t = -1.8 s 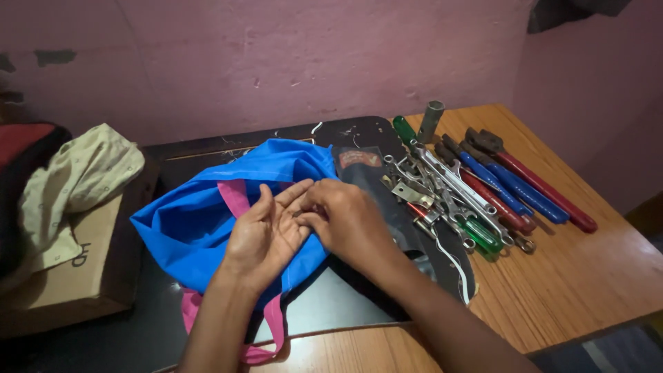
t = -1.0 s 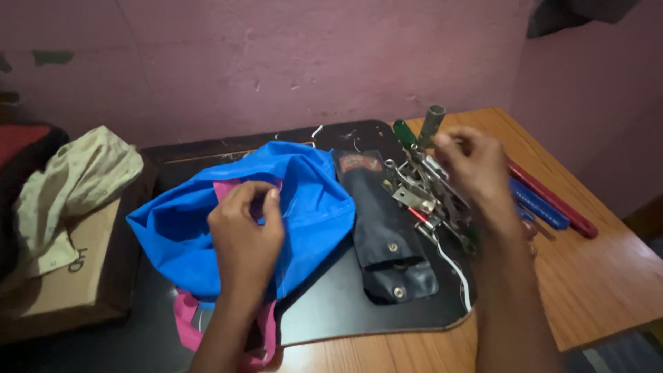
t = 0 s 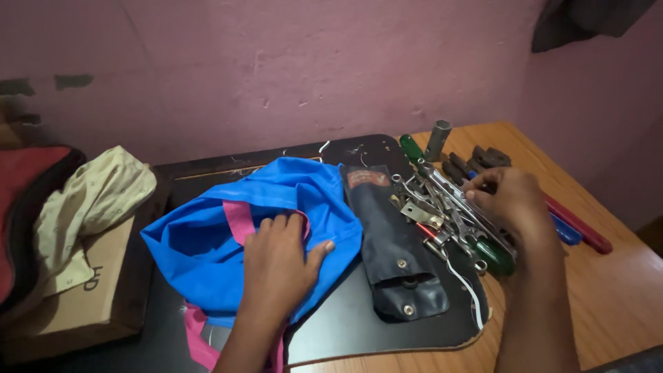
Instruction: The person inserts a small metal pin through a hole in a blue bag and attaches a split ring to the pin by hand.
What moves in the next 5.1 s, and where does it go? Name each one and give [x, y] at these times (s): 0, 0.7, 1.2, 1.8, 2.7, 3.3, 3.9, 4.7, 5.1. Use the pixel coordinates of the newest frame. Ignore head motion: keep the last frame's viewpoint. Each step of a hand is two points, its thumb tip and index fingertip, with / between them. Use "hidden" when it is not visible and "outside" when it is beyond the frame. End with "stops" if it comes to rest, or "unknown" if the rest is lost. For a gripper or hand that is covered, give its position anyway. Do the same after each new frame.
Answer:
blue bag with pink handles: [257, 212] [248, 225] [273, 219] [274, 243] [286, 216] [291, 202] [302, 222] [340, 222] [373, 232]
left hand: [330, 245]/[303, 225] [300, 213]/[290, 213] [245, 118]/[253, 115] [194, 231]/[204, 220] [227, 283]/[234, 241] [267, 287]/[271, 226] [320, 354]/[337, 301] [247, 194]/[249, 197] [318, 168]/[311, 171]
right hand: [467, 197]/[468, 190] [454, 185]/[454, 172] [277, 295]/[254, 242] [326, 246]/[307, 248] [254, 208]/[264, 183] [277, 217]/[278, 206] [312, 229]/[309, 227] [338, 221]/[335, 223] [341, 212]/[339, 215]

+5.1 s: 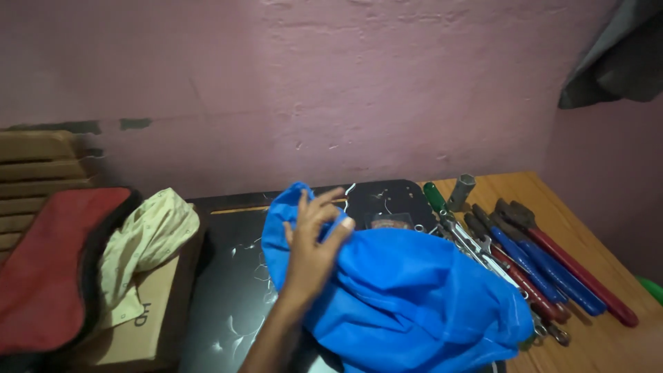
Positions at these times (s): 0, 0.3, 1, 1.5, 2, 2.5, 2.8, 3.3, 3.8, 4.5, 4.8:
blue bag with pink handles: [399, 290] [405, 286] [386, 285] [373, 274] [330, 220] [340, 224] [314, 251] [286, 290] [303, 277] [289, 260] [289, 260]
small metal bracket with stud: hidden hidden hidden hidden hidden [504, 236] [458, 231] [408, 226] [377, 223] [330, 227] [302, 247]
left hand: [350, 226]/[343, 226] [371, 237]/[359, 243] [274, 233]/[268, 233] [258, 218]/[259, 216] [221, 220]/[217, 221] [360, 259]/[350, 218] [337, 339]/[338, 286] [317, 254]/[316, 252] [325, 258]/[308, 218] [292, 219]/[309, 205] [290, 225]/[327, 221]
right hand: [367, 263]/[365, 265] [363, 261]/[362, 263] [359, 254]/[360, 257] [358, 253]/[360, 256] [413, 258]/[418, 262] [480, 195]/[503, 243] [352, 206]/[366, 231] [303, 260]/[313, 275] [367, 197]/[373, 216] [319, 225]/[329, 239] [306, 239]/[310, 243]

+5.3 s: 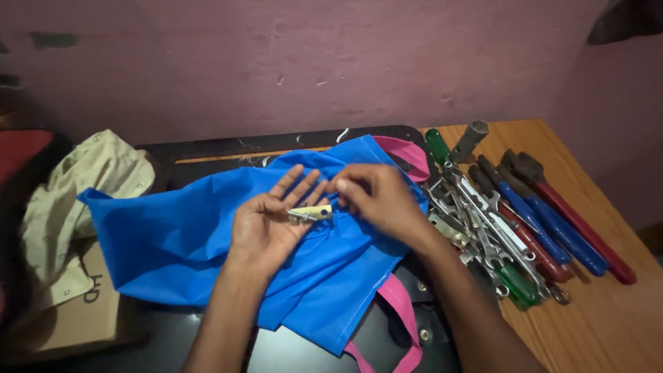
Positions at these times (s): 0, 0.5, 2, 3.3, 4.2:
long silver bolt: hidden hidden [343, 156] [298, 188] [290, 186]
small silver nut: hidden hidden hidden [323, 188] [309, 185]
left hand: [281, 204]/[302, 167] [285, 197]/[292, 165] [388, 254]/[385, 245] [289, 181]/[290, 194] [285, 178]/[288, 194]
right hand: [341, 184]/[334, 190] [334, 194]/[335, 188] [365, 153]/[357, 160] [314, 194]/[315, 179] [339, 170]/[315, 181]

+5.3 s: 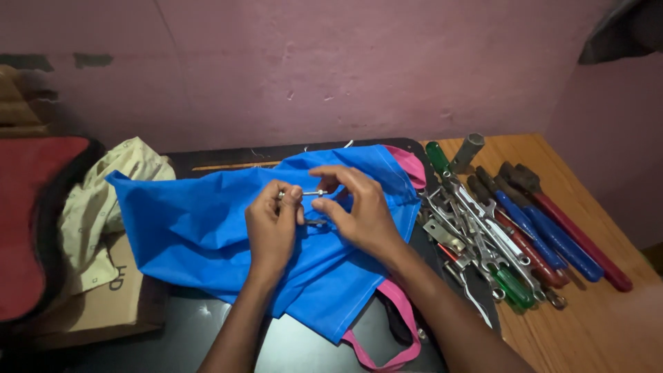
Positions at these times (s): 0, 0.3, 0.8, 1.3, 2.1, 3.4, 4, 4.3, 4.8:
left hand: [298, 186]/[300, 201] [298, 186]/[300, 202] [301, 188]/[303, 203] [296, 186]/[299, 202] [300, 185]/[299, 213] stops

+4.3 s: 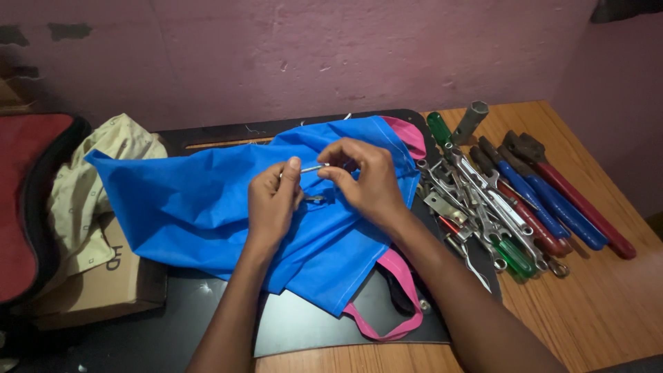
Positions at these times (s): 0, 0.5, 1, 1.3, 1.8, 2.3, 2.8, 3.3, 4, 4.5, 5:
long silver bolt: [307, 170] [306, 170] [306, 171] [306, 173] [306, 168] [310, 172] [309, 168] [310, 168] [298, 159] [313, 167] [314, 168]
small silver nut: [327, 165] hidden hidden hidden [325, 164] [326, 163] [328, 162] [335, 155] [347, 146] [334, 163] [332, 164]
left hand: [294, 160]/[296, 191] [294, 160]/[296, 191] [295, 160]/[297, 192] [295, 160]/[297, 191] [290, 159]/[292, 191] [297, 162]/[297, 193] [292, 158]/[295, 190] [293, 159]/[295, 190] [292, 165]/[296, 155] [302, 170]/[307, 161] [303, 172]/[309, 163]
right hand: [320, 168]/[324, 157] [325, 166]/[323, 158] [323, 165]/[322, 162] [325, 165]/[324, 162] [323, 170]/[324, 156] [327, 158]/[328, 156] [324, 169]/[326, 154] [323, 168]/[323, 157] [346, 148]/[339, 139] [339, 158]/[333, 155] [336, 161]/[329, 157]

